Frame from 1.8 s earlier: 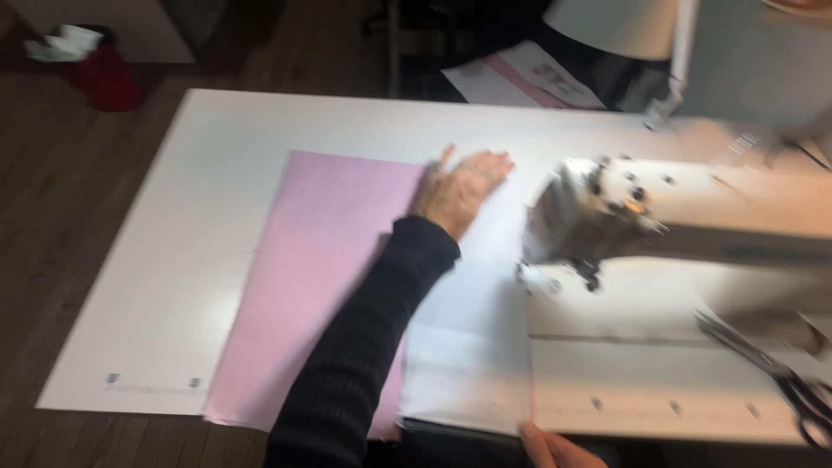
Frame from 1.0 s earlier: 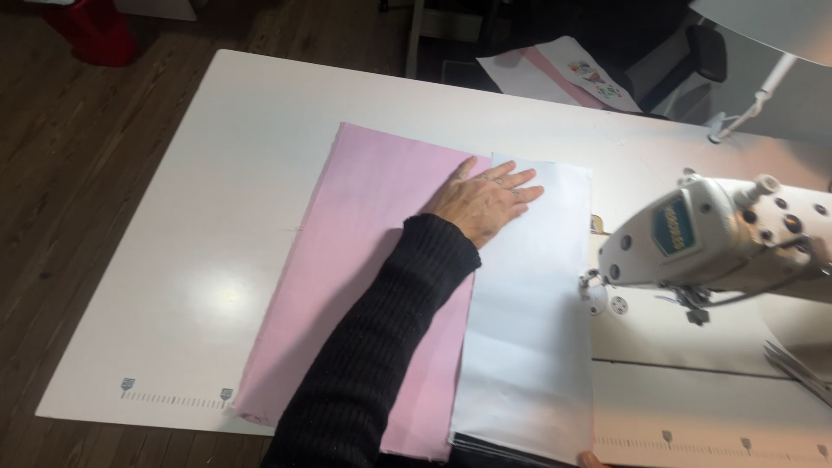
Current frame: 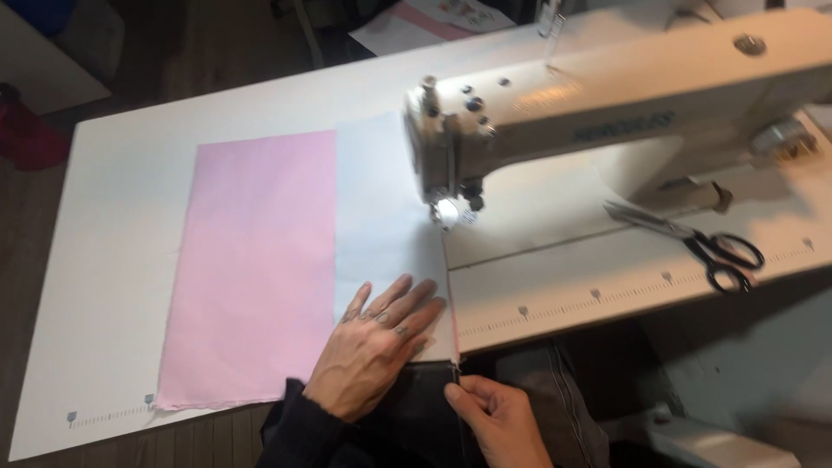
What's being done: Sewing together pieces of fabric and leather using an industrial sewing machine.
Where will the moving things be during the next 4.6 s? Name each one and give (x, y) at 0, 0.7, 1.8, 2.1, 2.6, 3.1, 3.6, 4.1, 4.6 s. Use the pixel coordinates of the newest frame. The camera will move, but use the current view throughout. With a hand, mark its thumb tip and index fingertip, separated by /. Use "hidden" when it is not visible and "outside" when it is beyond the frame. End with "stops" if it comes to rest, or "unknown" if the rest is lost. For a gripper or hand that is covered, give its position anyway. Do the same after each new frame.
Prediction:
left hand: (427, 342)/(439, 305) (434, 392)/(435, 355) (452, 401)/(434, 354) (426, 395)/(434, 356) (418, 401)/(436, 352) (401, 278)/(428, 239) (411, 264)/(430, 234) (416, 263)/(429, 234) (331, 294)/(319, 253)
right hand: (452, 390)/(445, 396) (427, 430)/(421, 436) (447, 431)/(442, 404) (460, 392)/(449, 374) (458, 374)/(448, 375) (456, 363)/(446, 367) (465, 360)/(457, 361) (465, 357)/(456, 360) (468, 377)/(465, 380)

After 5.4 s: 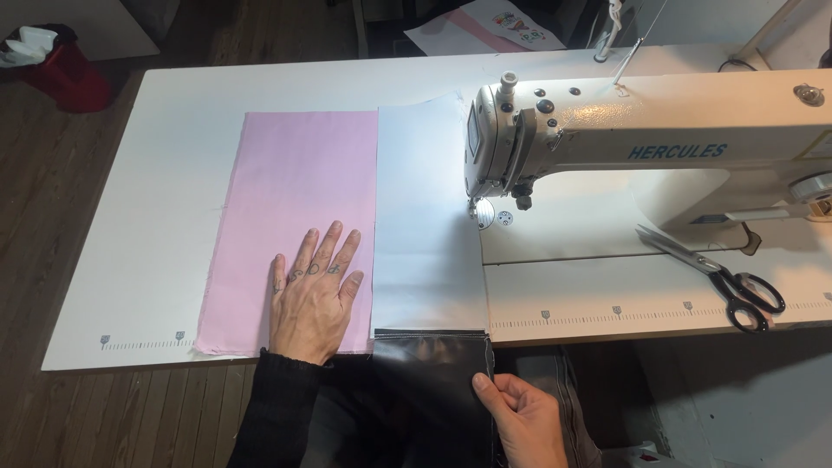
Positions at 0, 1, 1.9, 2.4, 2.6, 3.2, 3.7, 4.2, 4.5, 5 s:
pink fabric with joined white and black leather panel: (383, 257) (383, 220) (382, 194) (381, 187) (381, 187) (383, 191) (369, 204) (378, 197) (381, 200) (378, 215)
left hand: (363, 273)/(358, 234) (362, 227)/(361, 194) (359, 191)/(360, 162) (361, 182)/(361, 156) (361, 182)/(361, 155) (359, 205)/(357, 171) (367, 227)/(349, 192) (376, 251)/(384, 229) (357, 217)/(374, 207) (387, 260)/(389, 253)
right hand: (481, 379)/(478, 387) (483, 372)/(479, 368) (482, 360)/(478, 360) (479, 356)/(478, 360) (478, 358)/(476, 361) (510, 346)/(502, 343) (499, 341)/(498, 332) (481, 325)/(474, 315) (467, 352)/(462, 340) (502, 334)/(496, 327)

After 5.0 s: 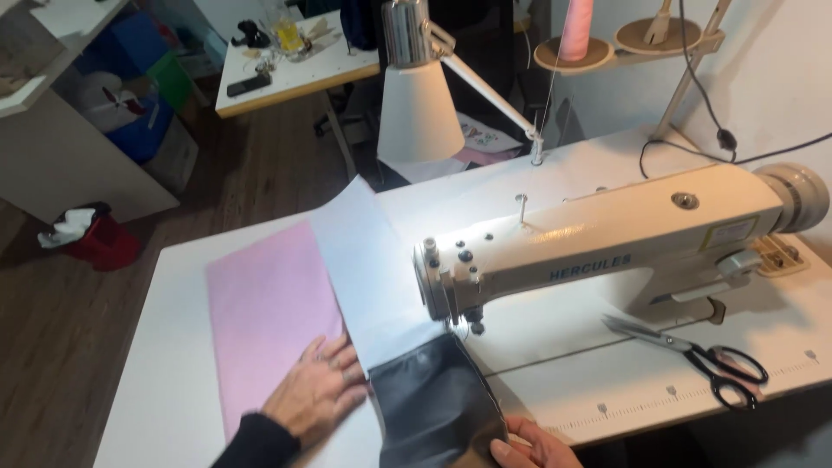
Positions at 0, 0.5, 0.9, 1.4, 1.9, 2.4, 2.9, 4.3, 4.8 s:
pink fabric with joined white and black leather panel: (356, 338) (387, 388) (394, 391) (353, 397) (352, 384) (358, 374) (356, 376) stops
left hand: (365, 387)/(371, 374) (417, 430)/(415, 417) (428, 382)/(432, 365) (398, 345)/(398, 328) (394, 333)/(395, 317) (420, 373)/(420, 356) (419, 370)/(424, 359) (404, 359)/(409, 340) (421, 364)/(414, 342)
right hand: (497, 435)/(494, 425) (560, 342)/(545, 338) (579, 343)/(567, 332) unknown

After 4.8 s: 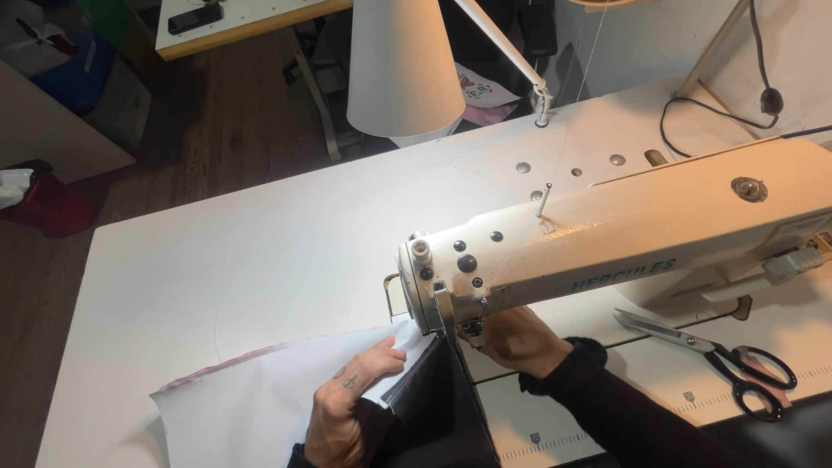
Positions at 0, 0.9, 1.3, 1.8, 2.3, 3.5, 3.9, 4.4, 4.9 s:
pink fabric with joined white and black leather panel: (331, 409) (329, 416) (324, 425) (320, 429) (318, 433) (315, 426) (299, 359) (299, 344) (290, 354)
left hand: (410, 394)/(402, 365) (413, 400)/(429, 385) (411, 398)/(428, 391) (412, 403)/(426, 393) (412, 404)/(427, 391) (329, 420)/(384, 346) (338, 320)/(377, 312) (337, 314)/(361, 298) (322, 325)/(351, 309)
right hand: (478, 344)/(462, 314) (454, 335)/(450, 322) (469, 314)/(478, 316) (458, 336)/(459, 325) (449, 342)/(463, 336) (482, 337)/(446, 321) (471, 349)/(442, 322) (470, 356)/(438, 323) (468, 355)/(431, 325)

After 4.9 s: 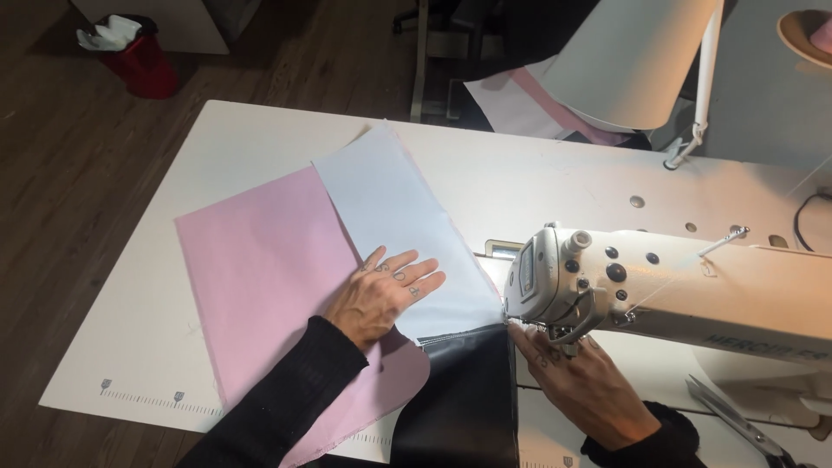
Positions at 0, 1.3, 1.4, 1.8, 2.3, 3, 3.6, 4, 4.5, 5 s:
pink fabric with joined white and black leather panel: (364, 299) (363, 306) (364, 306) (356, 313) (348, 312) (352, 313) (355, 313) (354, 312) (350, 311) (348, 323)
left hand: (406, 283)/(436, 278) (456, 309)/(461, 295) (454, 307)/(461, 299) (439, 298)/(451, 302) (451, 305)/(451, 305) (456, 302)/(457, 302) (457, 303)/(458, 302) (456, 305)/(457, 302) (452, 303)/(453, 308) (449, 302)/(454, 308)
right hand: (536, 367)/(511, 324) (531, 371)/(514, 332) (531, 370)/(513, 333) (525, 371)/(511, 338) (526, 369)/(508, 339) (525, 373)/(508, 348) (520, 377)/(508, 357) (517, 377)/(502, 357) (508, 390)/(493, 365) (694, 407)/(714, 389)

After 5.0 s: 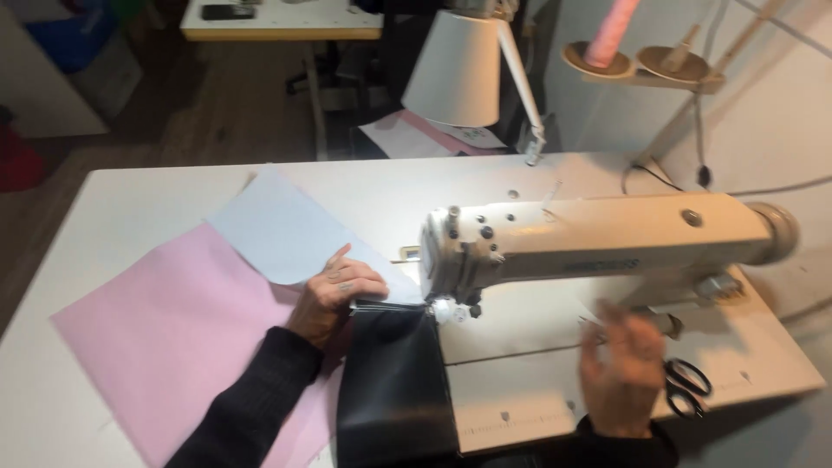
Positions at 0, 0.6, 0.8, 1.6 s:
right hand: (578, 325)/(586, 306) (629, 329)/(634, 325) (630, 331)/(634, 327) (619, 332)/(648, 314)

